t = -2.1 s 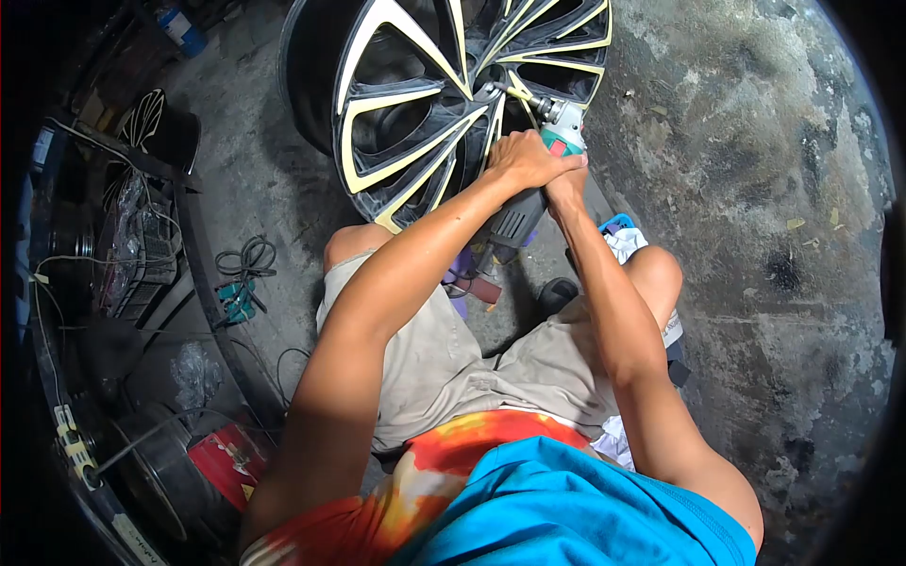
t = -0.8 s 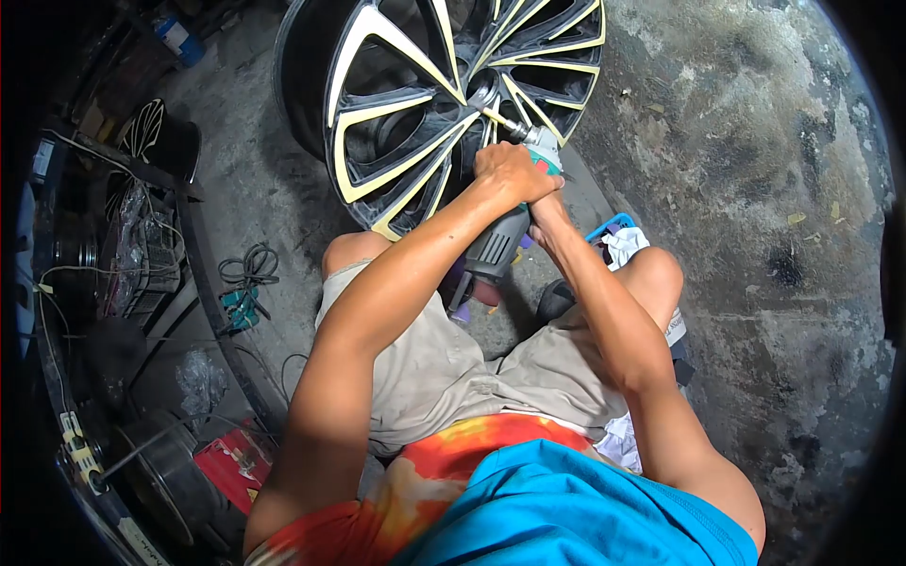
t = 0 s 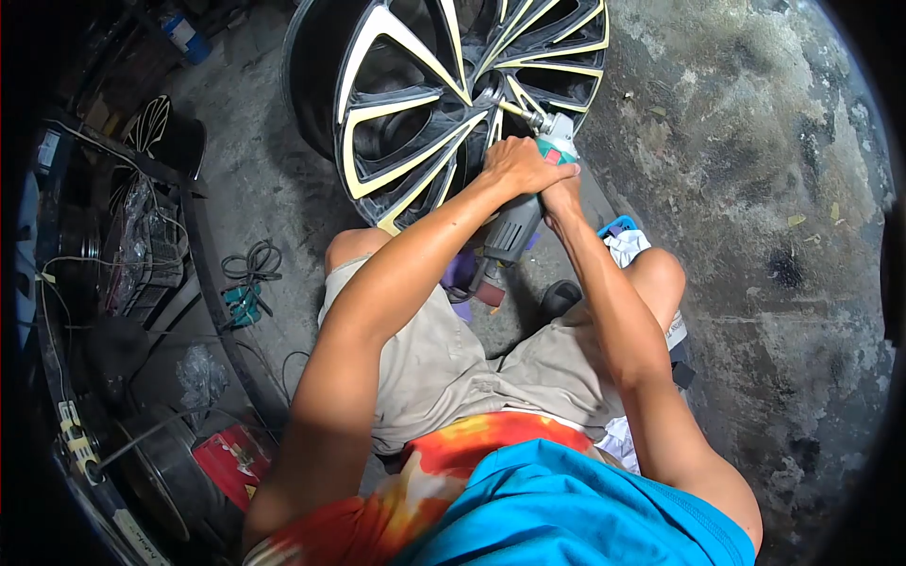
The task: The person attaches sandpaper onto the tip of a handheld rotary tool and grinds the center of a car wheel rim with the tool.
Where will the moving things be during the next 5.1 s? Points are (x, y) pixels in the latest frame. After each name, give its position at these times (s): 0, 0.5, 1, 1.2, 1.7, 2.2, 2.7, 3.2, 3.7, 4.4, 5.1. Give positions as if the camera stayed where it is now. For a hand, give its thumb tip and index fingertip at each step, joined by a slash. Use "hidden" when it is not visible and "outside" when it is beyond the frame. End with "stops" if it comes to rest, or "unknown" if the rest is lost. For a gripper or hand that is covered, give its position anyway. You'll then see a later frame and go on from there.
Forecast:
teal and gray rotary grinder: (537, 184) (583, 197) (596, 198) (593, 199) (597, 213) (577, 207) (554, 209) (553, 207) (559, 197) (548, 211) (549, 209)
black wheel rim with yellow-taped spokes: (453, 91) (453, 91) (454, 93) (452, 87) (469, 100) (476, 112) stops
left hand: (576, 175)/(523, 162) (497, 249)/(466, 242) (454, 190)/(429, 166) (457, 172)/(434, 165) (433, 160)/(400, 147) (458, 159)/(417, 148) stops
right hand: (532, 153)/(533, 156) (577, 169)/(583, 167) (593, 171)/(596, 168) (590, 172)/(596, 167) (592, 192)/(597, 183) (565, 189)/(584, 180) (548, 185)/(552, 183) (550, 180)/(560, 178) (552, 175)/(582, 173) (543, 186)/(557, 180) (542, 188)/(571, 183)

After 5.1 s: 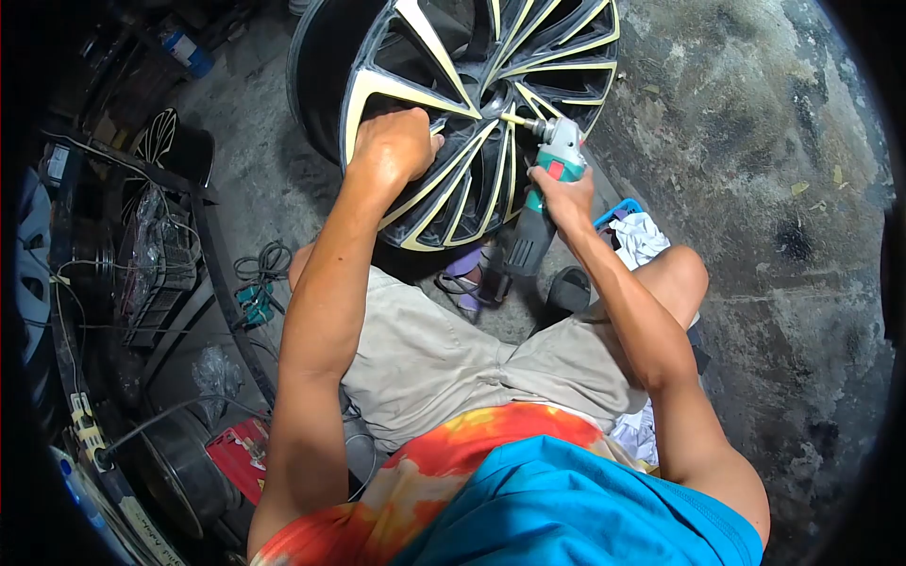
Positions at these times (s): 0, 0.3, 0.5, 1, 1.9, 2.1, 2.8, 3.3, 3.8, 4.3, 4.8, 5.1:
teal and gray rotary grinder: (545, 191) (558, 172) (552, 178) (559, 186) (585, 211) (600, 206) (571, 134) (561, 98) (548, 88) (550, 125) stops
black wheel rim with yellow-taped spokes: (459, 99) (460, 98) (459, 98) (460, 98) (460, 93) (460, 93) (444, 83) (436, 75) stops
left hand: (443, 139)/(410, 138) (453, 139)/(417, 139) (464, 131)/(432, 130) (377, 248)/(350, 250) (388, 53)/(357, 66) (384, 64)/(360, 72) outside outside outside outside outside outside
right hand: (536, 170)/(566, 164) (537, 160)/(582, 146) (534, 165)/(579, 149) (544, 165)/(561, 155) (573, 193)/(593, 178) (590, 186)/(612, 174) (549, 121)/(587, 100) (534, 92)/(576, 64) (516, 88)/(559, 46) (528, 116)/(568, 96) (533, 106)/(565, 92) (526, 110)/(571, 94)

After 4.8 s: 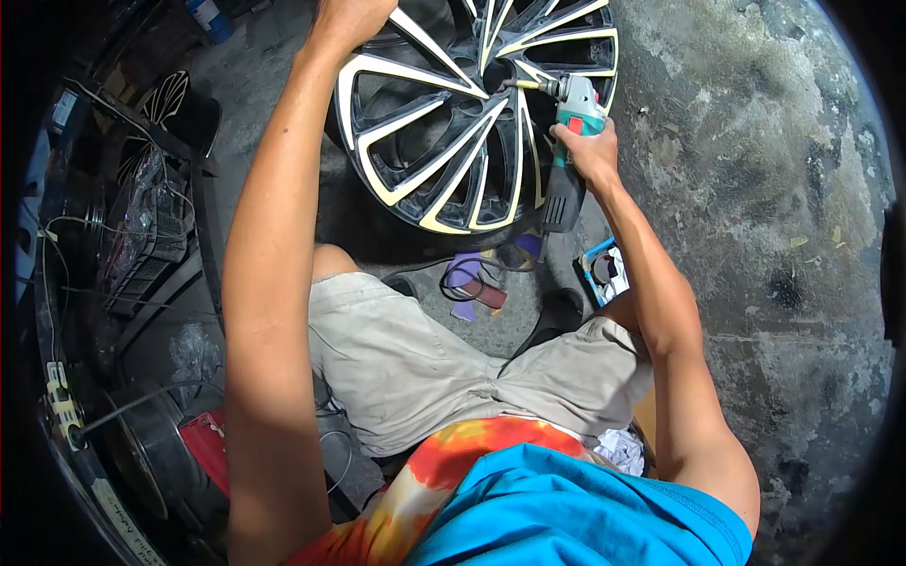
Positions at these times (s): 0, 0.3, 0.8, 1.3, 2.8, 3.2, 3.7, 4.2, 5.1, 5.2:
teal and gray rotary grinder: (571, 146) (570, 147) (572, 144) (574, 146) (555, 166) (562, 162) (570, 170) (596, 165) (636, 205) (638, 206)
black wheel rim with yellow-taped spokes: (464, 81) (463, 80) (466, 83) (469, 84) (470, 85) (472, 87) (478, 96) stops
left hand: outside outside outside outside outside outside outside outside (432, 228)/(428, 224) (433, 227)/(430, 220)
right hand: (560, 128)/(592, 119) (555, 131)/(598, 122) (553, 129)/(597, 120) (556, 130)/(598, 120) (548, 146)/(577, 146) (550, 145)/(592, 140) (552, 156)/(594, 142) (576, 151)/(618, 135) (622, 192)/(653, 165) (626, 194)/(653, 172)

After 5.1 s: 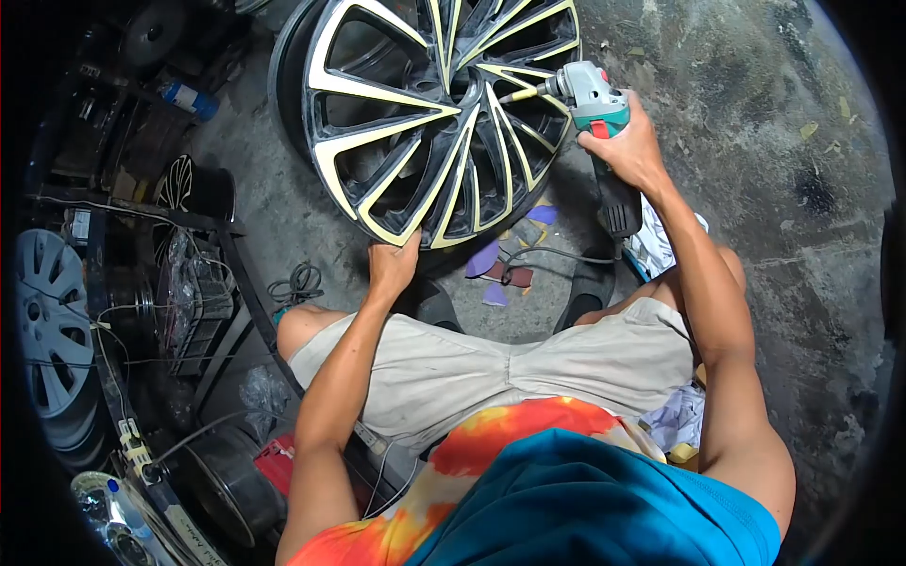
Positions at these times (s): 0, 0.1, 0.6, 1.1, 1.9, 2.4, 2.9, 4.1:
teal and gray rotary grinder: (606, 144) (609, 145) (630, 160) (591, 141) (544, 105) (537, 93) (537, 90) (540, 120)
black wheel rim with yellow-taped spokes: (435, 99) (433, 94) (447, 93) (433, 96) (415, 90) stops
left hand: (417, 230)/(414, 227) (415, 229)/(413, 223) (377, 112)/(340, 134) outside outside stops
right hand: (582, 136)/(611, 97) (589, 137)/(614, 104) (608, 155)/(629, 125) (566, 125)/(593, 108) (519, 96)/(558, 74) (510, 89)/(549, 57) (511, 86)/(550, 53) (517, 111)/(555, 85)

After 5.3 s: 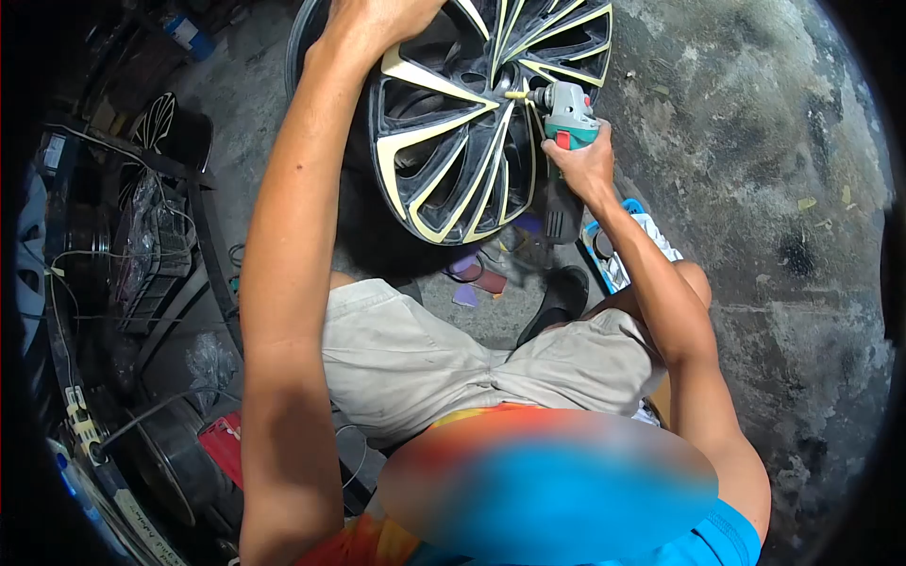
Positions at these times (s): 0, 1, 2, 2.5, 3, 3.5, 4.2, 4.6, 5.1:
teal and gray rotary grinder: (566, 153) (599, 178) (569, 168) (568, 166) (569, 163) (563, 169) stops
left hand: outside (620, 158)/(592, 167) (597, 159)/(580, 155) (599, 158)/(584, 155) (597, 156)/(582, 151) (593, 161)/(578, 155) stops
right hand: (548, 140)/(590, 123) (582, 153)/(608, 145) (564, 153)/(594, 137) (559, 155)/(590, 138) (557, 152)/(591, 137) (554, 156)/(583, 141) stops

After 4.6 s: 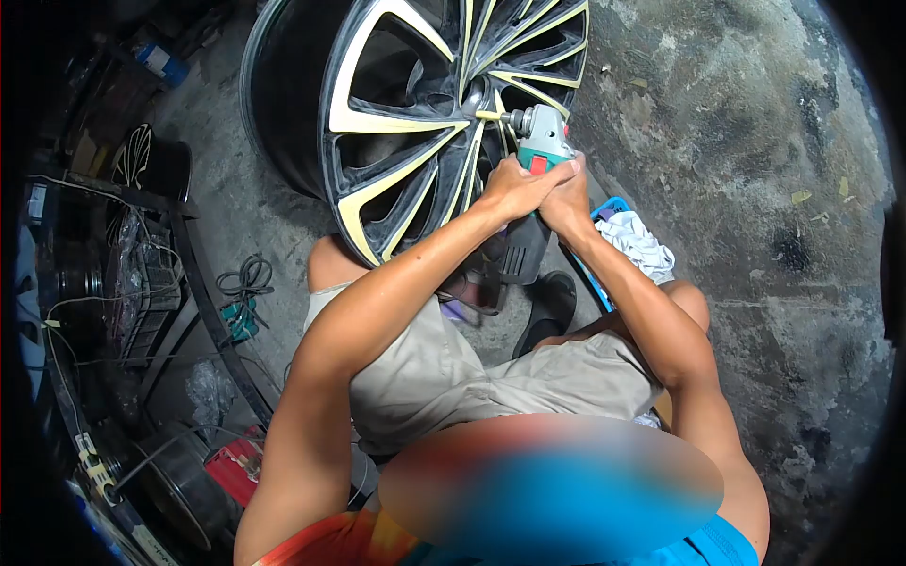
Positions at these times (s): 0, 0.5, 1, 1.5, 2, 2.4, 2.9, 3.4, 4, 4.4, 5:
teal and gray rotary grinder: (535, 184) (533, 186) (531, 187) (526, 190) (529, 187) (530, 187) (526, 192) (535, 185) (536, 186) (547, 164) (547, 168)
left hand: (572, 168)/(553, 173) (571, 174)/(549, 171) (569, 176)/(551, 174) (566, 179)/(546, 175) (569, 176)/(551, 172) (568, 175)/(553, 170) (568, 183)/(545, 179) (575, 173)/(558, 170) (571, 171)/(555, 168) (575, 158)/(565, 147) (574, 162)/(563, 149)
right hand: (520, 169)/(552, 154) (521, 168)/(554, 155) (516, 171)/(546, 157) (515, 170)/(548, 159) (518, 171)/(552, 157) (514, 170)/(547, 157) (509, 174)/(543, 163) (517, 167)/(557, 154) (521, 169)/(556, 154) (536, 151)/(576, 129) (535, 158)/(574, 134)

